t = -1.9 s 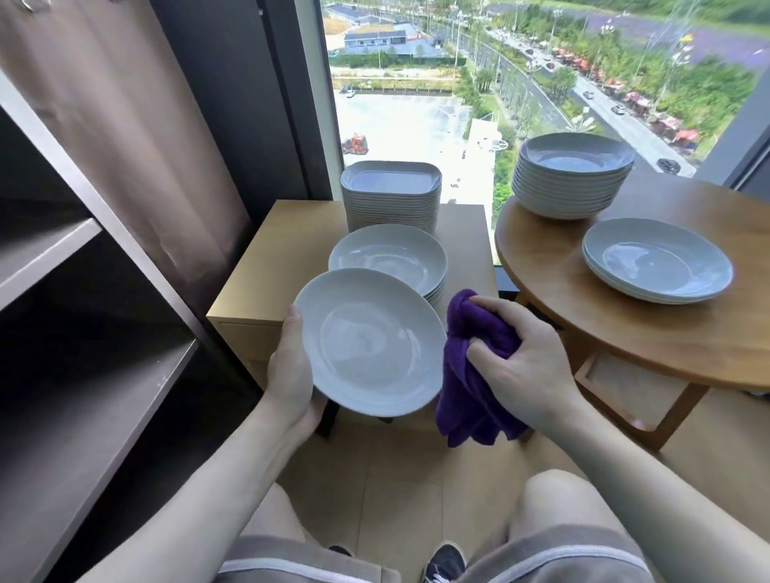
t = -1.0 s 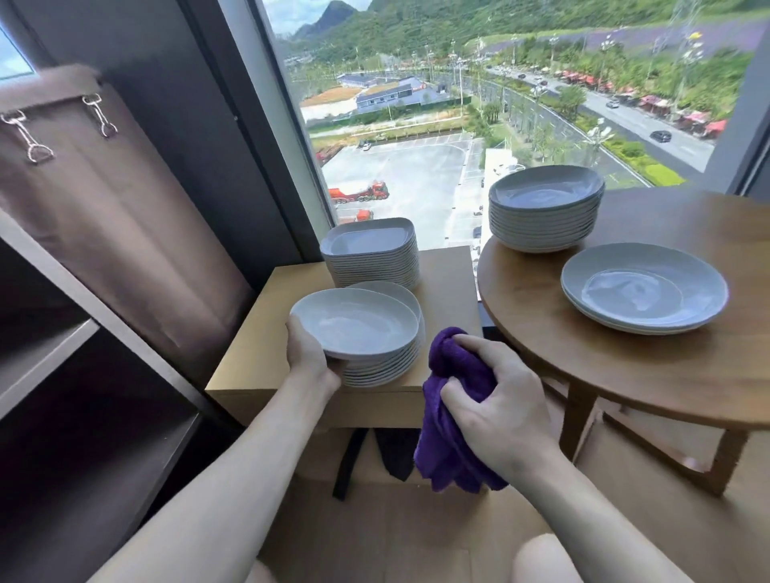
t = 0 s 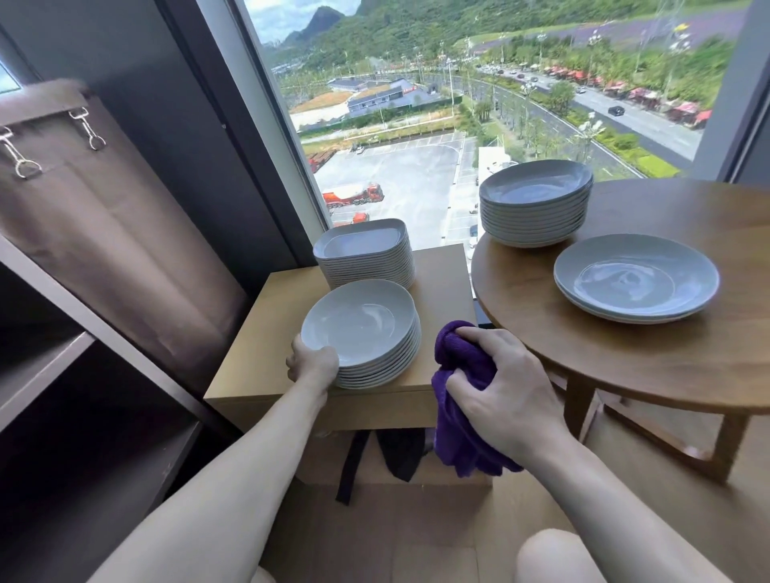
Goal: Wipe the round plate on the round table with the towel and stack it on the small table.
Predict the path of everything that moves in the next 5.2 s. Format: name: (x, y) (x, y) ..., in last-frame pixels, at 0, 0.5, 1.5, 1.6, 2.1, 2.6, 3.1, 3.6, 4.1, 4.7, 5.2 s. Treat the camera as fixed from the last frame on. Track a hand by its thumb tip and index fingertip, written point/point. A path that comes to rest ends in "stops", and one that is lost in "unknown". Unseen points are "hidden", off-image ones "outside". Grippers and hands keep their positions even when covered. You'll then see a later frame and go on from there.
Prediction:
purple towel: (463, 403) (541, 372) (631, 371) (629, 369) (648, 353) (599, 355) (397, 487) (408, 464) (320, 523) (406, 457) (340, 512)
round white plate: (635, 276) (635, 276) (635, 272) (637, 271) (601, 277) (469, 314) (327, 468) (360, 483) (351, 469) (350, 475) (381, 506)
left hand: (324, 354)/(299, 334) (427, 297)/(423, 274) (595, 313)/(602, 316) (592, 315)/(602, 315) (581, 304)/(590, 297) (444, 352)/(461, 314) (313, 539)/(356, 441) (363, 541)/(382, 453) (276, 422)/(354, 445) (291, 421)/(352, 417) (300, 431)/(372, 448)
right hand: (453, 373)/(449, 333) (544, 328)/(551, 297) (671, 305)/(680, 296) (671, 306)/(674, 298) (683, 300)/(669, 283) (626, 313)/(598, 285) (365, 497)/(388, 411) (389, 482)/(399, 400) outside/(287, 505) (406, 500)/(394, 422) (335, 564)/(317, 469)

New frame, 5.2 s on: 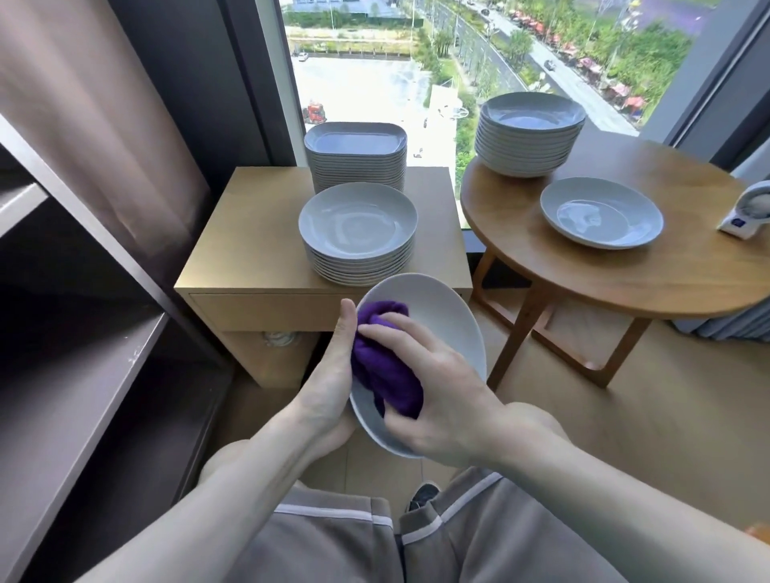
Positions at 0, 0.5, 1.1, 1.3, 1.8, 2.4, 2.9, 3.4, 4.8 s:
purple towel: (385, 364) (409, 382) (401, 336) (368, 388) (411, 365) (372, 364) (402, 387) (401, 325) (513, 236)
round white plate: (419, 361) (375, 334) (418, 384) (404, 359) (373, 336) (416, 375) (372, 338) (407, 374) (364, 230)
left hand: (346, 296)/(402, 320) (315, 284)/(363, 292) (357, 305)/(410, 320) (342, 296)/(392, 324) (311, 278)/(362, 288) (350, 307)/(394, 328) (309, 278)/(356, 286) (357, 303)/(398, 312) (325, 227)/(345, 223)
right hand: (379, 404)/(363, 329) (413, 414)/(383, 360) (400, 382)/(385, 318) (376, 434)/(345, 376) (416, 401)/(393, 346) (381, 410)/(351, 364) (415, 423)/(379, 379) (405, 366)/(387, 316) (498, 248)/(507, 193)

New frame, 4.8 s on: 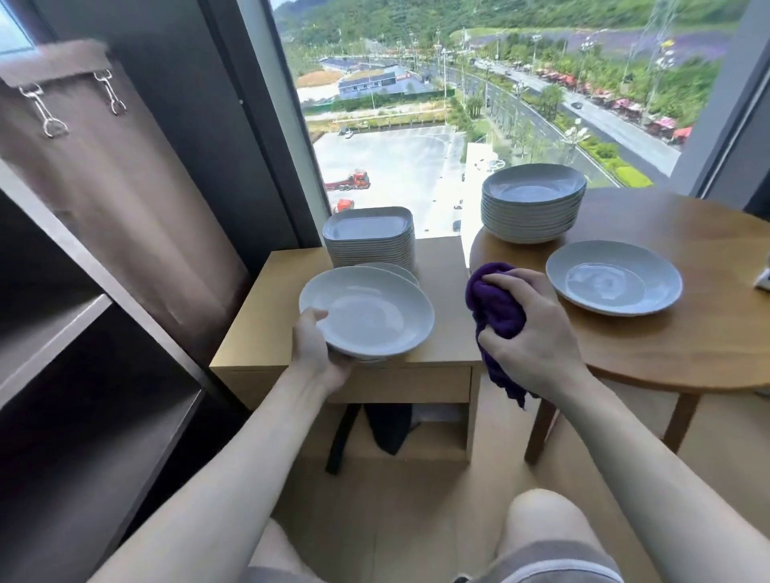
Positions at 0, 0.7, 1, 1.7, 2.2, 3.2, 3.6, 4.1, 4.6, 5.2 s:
purple towel: (496, 319) (493, 328) (492, 333) (604, 328) (638, 337) (609, 416) (493, 449) (424, 458) (418, 418) (396, 470)
round white plate: (367, 311) (359, 295) stops
round white plate: (614, 278) (614, 278) (614, 278) (614, 278) (607, 274) (502, 310) (410, 399) (382, 432) (403, 456) (370, 416)
left hand: (326, 315)/(347, 307) (316, 309)/(315, 286) (328, 324)/(325, 301) (517, 297)/(519, 290) (569, 307)/(566, 302) (464, 354)/(476, 328) (386, 449)/(401, 388) (364, 487)/(399, 422) (382, 431)/(411, 419) (303, 372)/(364, 373)
right hand: (482, 331)/(486, 279) (481, 336)/(481, 291) (480, 341)/(478, 299) (586, 318)/(606, 277) (629, 311)/(654, 278) (608, 400)/(611, 332) (493, 446)/(481, 354) (401, 496)/(414, 405) (409, 451)/(406, 379) (405, 518)/(371, 452)

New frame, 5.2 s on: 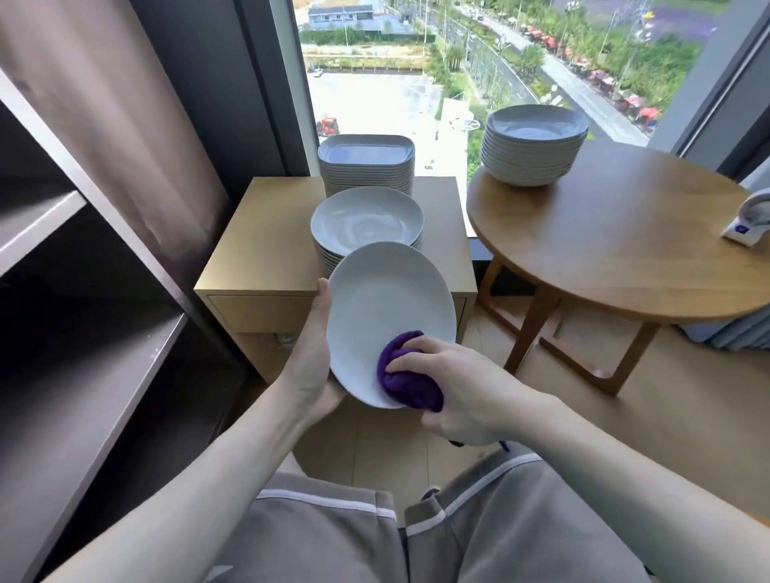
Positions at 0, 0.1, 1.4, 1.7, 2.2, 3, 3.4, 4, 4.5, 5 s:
purple towel: (409, 376) (420, 361) (424, 345) (433, 309) (402, 364) (429, 310) (409, 347) (450, 305) (407, 356) (458, 307)
round white plate: (390, 323) (391, 323) (388, 322) (420, 347) (386, 323) (462, 349) (440, 328) (445, 342) (406, 310) (428, 330)
left hand: (322, 278)/(379, 286) (323, 276)/(378, 284) (327, 278)/(375, 282) (365, 297)/(405, 298) (324, 276)/(362, 285) (414, 363)/(413, 310) (388, 343)/(391, 298) (389, 332)/(393, 292) (349, 305)/(354, 278) (383, 322)/(380, 283)
right hand: (417, 417)/(385, 360) (427, 396)/(400, 342) (427, 382)/(407, 325) (433, 350)/(417, 285) (413, 407)/(375, 351) (424, 345)/(416, 291) (408, 389)/(381, 335) (453, 339)/(437, 288) (420, 394)/(383, 344) (458, 338)/(445, 291)

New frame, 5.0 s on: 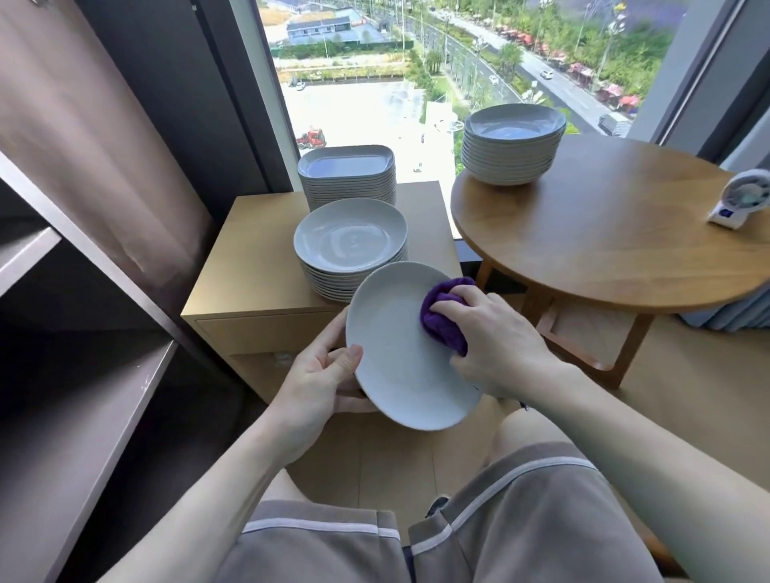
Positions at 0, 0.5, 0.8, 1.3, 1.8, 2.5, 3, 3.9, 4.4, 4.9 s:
purple towel: (445, 316) (458, 279) (459, 250) (479, 259) (477, 264) (568, 230) (606, 214) (596, 221) (573, 219) (441, 337)
round white plate: (413, 345) (386, 313) (348, 243) (339, 220) (346, 230) stops
round white plate: (515, 121) (515, 121) (515, 121) (515, 121) (515, 121) (515, 121) (518, 120) (501, 121) (454, 188) (412, 336)
left hand: (368, 340)/(363, 299) (334, 318)/(334, 289) (308, 261)/(302, 239) (312, 245)/(299, 224) (301, 261)/(313, 252) (475, 162)/(477, 168) (511, 137)/(511, 153) (501, 116)/(489, 117) (421, 211)/(402, 178) (373, 349)/(359, 311)
right hand: (448, 348)/(432, 301) (452, 312)/(446, 254) (447, 270)/(444, 214) (464, 276)/(466, 224) (463, 278)/(463, 230) (554, 233)/(566, 186) (588, 220)/(604, 172) (580, 224)/(589, 179) (555, 232)/(564, 171) (436, 360)/(427, 304)

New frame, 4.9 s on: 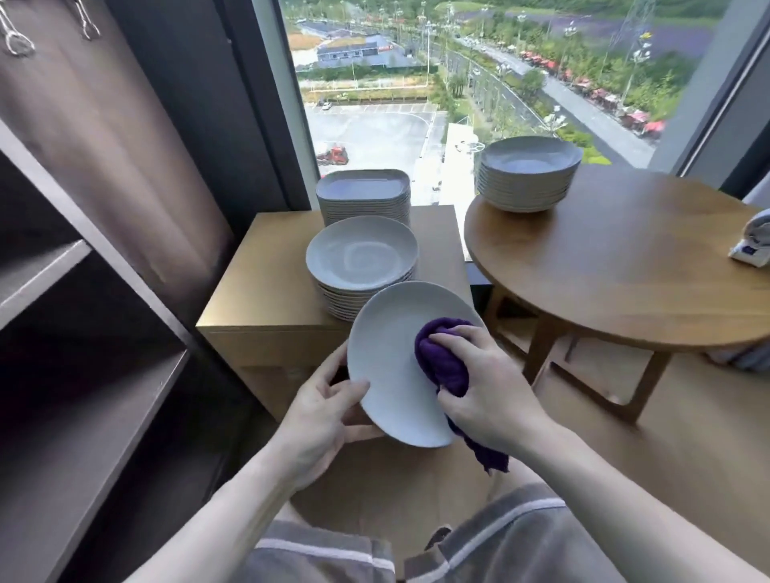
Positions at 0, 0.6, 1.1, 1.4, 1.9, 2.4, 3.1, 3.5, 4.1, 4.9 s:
purple towel: (444, 367) (394, 378) (436, 382) (453, 348) (400, 374) (438, 389) (395, 386) (444, 378) (411, 381) (410, 374)
round white plate: (415, 363) (424, 376) (397, 349) (411, 366) (428, 381) (398, 353) (422, 368) (399, 348) (423, 377) (432, 387)
left hand: (375, 376)/(364, 336) (370, 363)/(377, 330) (348, 349)/(342, 315) (365, 361)/(365, 322) (376, 366)/(383, 331) (346, 350)/(348, 312) (370, 363)/(376, 330) (358, 355)/(348, 316) (380, 378)/(377, 336) (388, 385)/(389, 343)
right hand: (438, 390)/(432, 332) (388, 418)/(372, 363) (437, 412)/(416, 366) (451, 379)/(441, 330) (399, 418)/(376, 361) (441, 419)/(417, 373) (396, 433)/(369, 377) (447, 411)/(421, 361) (413, 420)/(387, 368) (407, 415)/(384, 360)

